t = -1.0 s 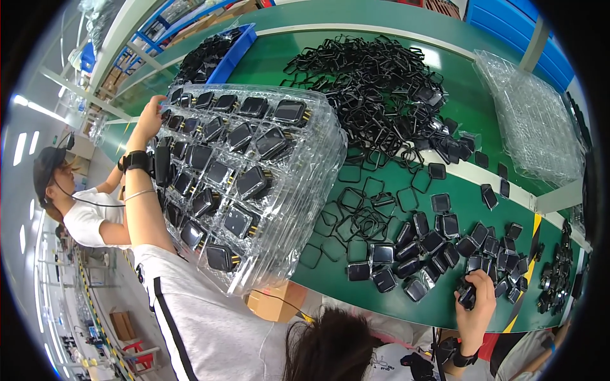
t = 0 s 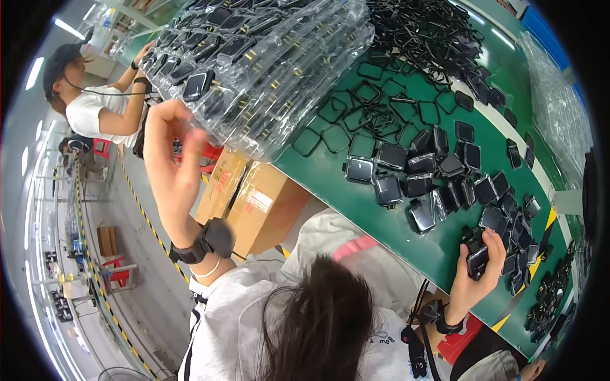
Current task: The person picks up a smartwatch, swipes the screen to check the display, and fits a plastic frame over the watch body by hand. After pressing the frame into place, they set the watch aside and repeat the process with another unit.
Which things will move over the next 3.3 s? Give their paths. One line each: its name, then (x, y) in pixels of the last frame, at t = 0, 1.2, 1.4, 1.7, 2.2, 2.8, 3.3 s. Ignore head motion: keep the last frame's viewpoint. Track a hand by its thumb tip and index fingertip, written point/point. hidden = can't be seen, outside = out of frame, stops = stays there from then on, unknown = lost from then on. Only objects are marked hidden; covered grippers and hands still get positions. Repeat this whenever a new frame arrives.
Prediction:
left hand: (210, 130)/(186, 115) (209, 122)/(177, 124) (213, 123)/(196, 125) (238, 128)/(205, 125) (244, 140)/(201, 126) (227, 137)/(218, 130) (246, 134)/(197, 124)

